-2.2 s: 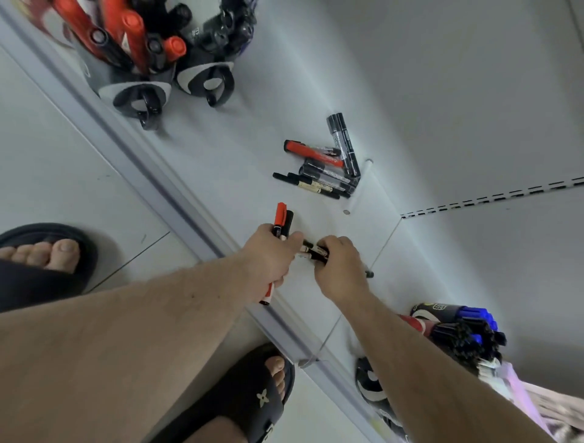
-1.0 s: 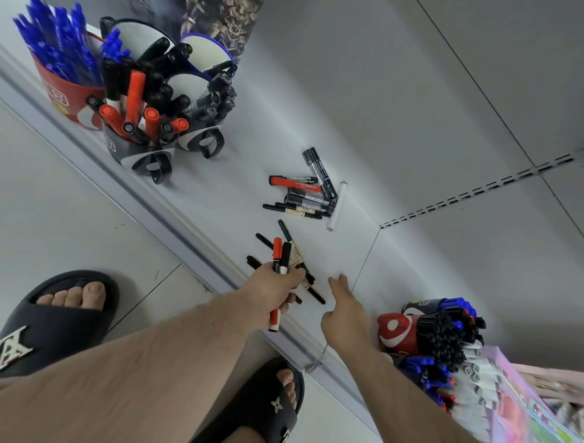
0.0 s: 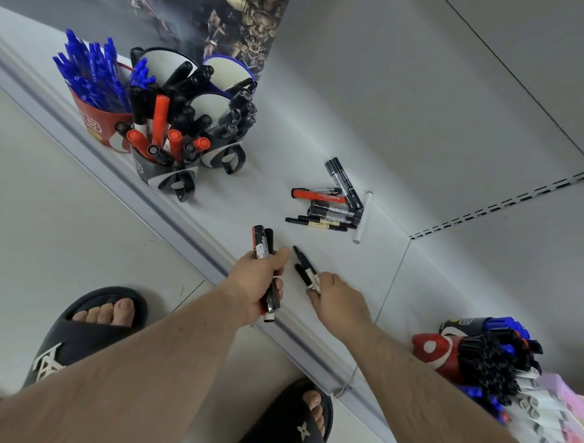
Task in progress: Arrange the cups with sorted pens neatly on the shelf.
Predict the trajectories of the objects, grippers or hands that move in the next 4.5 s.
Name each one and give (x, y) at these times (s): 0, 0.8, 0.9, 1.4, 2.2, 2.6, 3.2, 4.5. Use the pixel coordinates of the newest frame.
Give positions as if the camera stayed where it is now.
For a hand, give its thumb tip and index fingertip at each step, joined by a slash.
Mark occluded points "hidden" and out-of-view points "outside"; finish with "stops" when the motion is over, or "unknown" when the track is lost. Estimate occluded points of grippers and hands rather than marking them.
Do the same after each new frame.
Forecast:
bunch of assorted markers: (266, 272) (296, 280) (295, 279) (290, 251) (265, 239) (271, 239) (272, 250) (253, 271)
all-red marker: (319, 196) (319, 196) (319, 196) (319, 196) (307, 197) (297, 221) (293, 254) (293, 254)
white marker: (362, 217) (362, 217) (362, 217) (362, 217) (362, 217) (362, 217) (362, 217) (344, 333)
thick black marker: (348, 183) (348, 183) (348, 183) (348, 183) (348, 183) (348, 183) (348, 183) (337, 271)
thin black pen with cream label: (316, 224) (316, 224) (316, 224) (316, 224) (314, 228) (293, 231) (263, 258) (263, 258)
silver marker with black caps: (340, 185) (340, 185) (340, 185) (340, 185) (340, 185) (340, 185) (341, 183) (326, 272)
silver marker with black caps: (331, 214) (331, 214) (331, 214) (331, 214) (323, 252) (319, 271) (313, 283) (313, 283)
silver marker with black caps: hidden hidden hidden hidden hidden (306, 219) (321, 257) (321, 257)
silver marker with gray cap: (264, 260) (285, 264) (282, 258) (268, 238) (253, 227) (257, 225) (261, 230) (241, 254)
left hand: (289, 250)/(280, 258) (327, 255)/(327, 275) (323, 255)/(321, 270) (304, 226)/(294, 229) (283, 236)/(273, 223) (287, 234)/(273, 227) (283, 238)/(273, 230) (272, 268)/(261, 261)
right hand: (308, 286)/(319, 278) (304, 316)/(299, 260) (300, 310)/(298, 254) (350, 259)/(333, 264) (321, 230)/(318, 182) (292, 242)/(310, 232) (345, 202)/(375, 200) (321, 264)/(328, 267)

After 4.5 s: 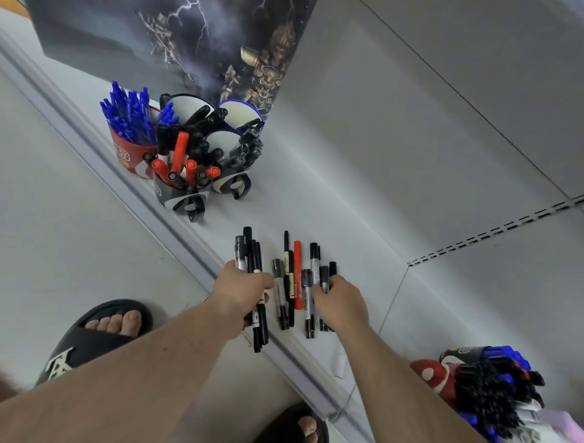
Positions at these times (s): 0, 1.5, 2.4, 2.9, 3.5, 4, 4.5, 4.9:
bunch of assorted markers: (252, 286) (266, 273) (247, 168) (123, 71) (135, 77) (206, 152) (245, 185) (254, 197)
white marker: (338, 352) (348, 340) stops
thick black marker: (333, 292) hidden (358, 299) stops
silver marker with black caps: (324, 294) (317, 313) (266, 230) (271, 114) hidden hidden hidden hidden
silver marker with black caps: (308, 303) (307, 283) (261, 202) (256, 111) hidden hidden hidden hidden
gray marker with dark caps: (280, 293) (280, 293) (280, 293) (280, 293) (280, 293) (280, 293) (266, 300) (256, 305)
silver marker with gray cap: (242, 269) (258, 245) (262, 127) (108, 19) (129, 29) (209, 111) (254, 147) (264, 160)
left hand: (270, 284)/(260, 277) (299, 281)/(297, 271) (273, 210)/(298, 186) (167, 84)/(160, 72) (173, 110)/(159, 88) (234, 176)/(232, 145) (272, 206)/(277, 180) (278, 216)/(279, 197)
right hand: (318, 285)/(325, 288) (316, 238)/(313, 220) (315, 165)/(325, 143) (293, 99)/(296, 102) (226, 122)/(235, 134) (317, 236)/(309, 238) (238, 276)/(241, 281) (250, 303)/(248, 286)

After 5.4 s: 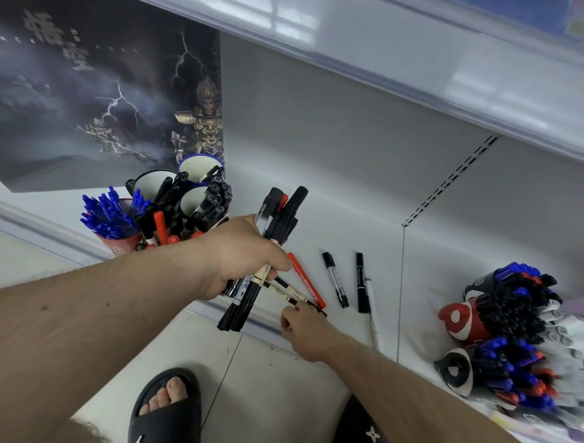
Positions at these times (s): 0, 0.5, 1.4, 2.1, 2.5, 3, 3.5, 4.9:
bunch of assorted markers: (261, 258) (239, 257) (203, 243) (151, 247) (96, 203) (98, 199) (114, 200) (154, 220)
silver marker with black caps: (335, 279) (334, 278) (240, 260) (179, 231) (185, 168) (178, 192) hidden hidden
gray marker with dark caps: hidden hidden (242, 238) (195, 222) (193, 178) hidden hidden hidden
silver marker with gray cap: (261, 224) (237, 225) (201, 208) (149, 210) (62, 168) (67, 170) (95, 170) (318, 189)
left hand: (287, 270)/(280, 254) (267, 266)/(256, 257) (237, 258)/(244, 231) (188, 259)/(193, 234) (129, 190)/(112, 185) (131, 193)/(117, 182) (151, 208)/(141, 196) (202, 217)/(193, 212)
right hand: (283, 329)/(286, 322) (324, 262)/(329, 245) (274, 178)/(265, 173) (227, 183)/(220, 191) (211, 142)/(214, 144) (192, 176)/(202, 178) (172, 142)/(178, 163) (335, 142)/(315, 150)

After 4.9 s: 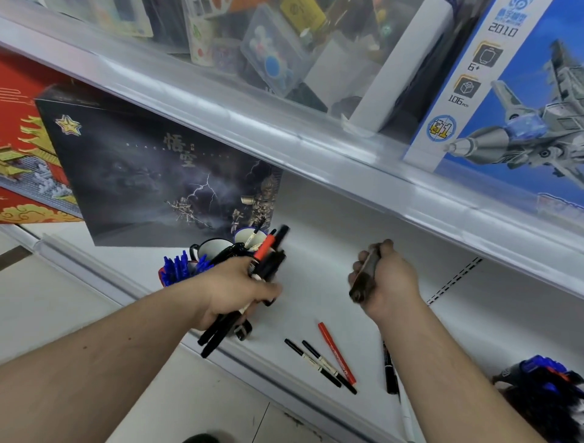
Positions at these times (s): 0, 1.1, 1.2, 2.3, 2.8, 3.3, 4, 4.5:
bunch of assorted markers: (245, 289) (175, 265) (177, 265) (270, 313) (305, 321) (199, 262) (204, 263) (223, 253)
silver marker with gray cap: (366, 274) (268, 244) (253, 251) hidden hidden hidden hidden hidden
left hand: (280, 289)/(273, 285) (203, 262)/(205, 251) (206, 261)/(209, 249) (310, 316)/(305, 318) (345, 330)/(346, 330) (224, 252)/(222, 258) (225, 254)/(233, 250) (241, 253)/(239, 255)
right hand: (380, 240)/(365, 244) (284, 234)/(277, 226) (265, 239)/(257, 231) (297, 274)/(302, 300) (369, 297)/(367, 280) (342, 240)/(337, 227) (271, 234)/(263, 235) (256, 208)/(256, 226)

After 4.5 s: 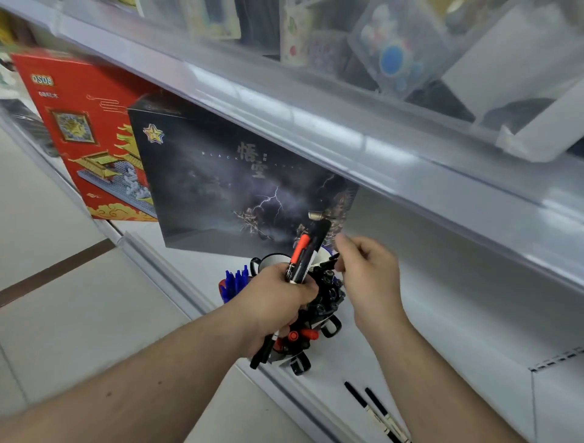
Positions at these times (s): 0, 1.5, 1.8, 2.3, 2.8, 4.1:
bunch of assorted markers: (291, 285) (259, 276) (265, 280) (311, 299) (407, 376) (240, 309)
left hand: (312, 287)/(310, 290) (270, 276)/(277, 286) (279, 279)/(287, 288) (328, 302)/(337, 311) (438, 392)/(447, 409) (249, 310)/(261, 305)
right hand: (334, 235)/(333, 258) (346, 244)/(340, 234) (329, 264)/(336, 234) (369, 259)/(352, 268) (494, 356)/(481, 308) (292, 335)/(287, 312)

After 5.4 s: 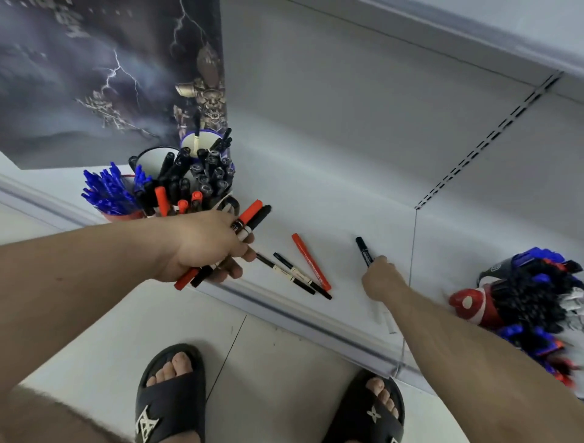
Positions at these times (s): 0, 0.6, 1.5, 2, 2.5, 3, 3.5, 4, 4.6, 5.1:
bunch of assorted markers: (226, 245) (209, 241) (240, 241) (227, 226) (248, 245) (231, 211) (244, 220) (237, 248) (242, 260) (233, 252)
all-red marker: (311, 261) (299, 279) (253, 268) (241, 223) (255, 255) (234, 200) (256, 206) (238, 251) (252, 271) (268, 234)
white marker: (388, 311) (350, 317) (251, 333) (259, 301) (261, 275) (233, 204) (254, 195) hidden hidden (195, 302)
thick black marker: (370, 260) (292, 264) (294, 211) (327, 205) (333, 196) (291, 219) (216, 290) (211, 305) (205, 327) (207, 330)
thin black pen with cream label: (285, 273) (286, 275) (262, 218) (222, 211) (247, 231) (225, 204) hidden hidden (261, 225) (251, 223)
thin black pen with cream label: (302, 276) (295, 277) (274, 211) (234, 196) (263, 217) (221, 176) (262, 193) (269, 225) (279, 219) (274, 217)
left hand: (244, 246)/(252, 244) (237, 236)/(230, 241) (285, 201)/(285, 236) (272, 229)/(253, 233) (288, 272)/(296, 263) (276, 215)/(287, 206) (254, 239)/(250, 204) (247, 273)/(251, 247) (269, 287)/(284, 255) (257, 149)/(293, 218)
right hand: (371, 278)/(381, 268) (288, 281)/(297, 269) (248, 229)/(249, 236) (284, 191)/(272, 201) (288, 169)/(267, 186) (306, 213)/(287, 178) (308, 175)/(297, 157) (254, 181)/(273, 159) (279, 187)/(285, 188) (298, 151)/(295, 140)

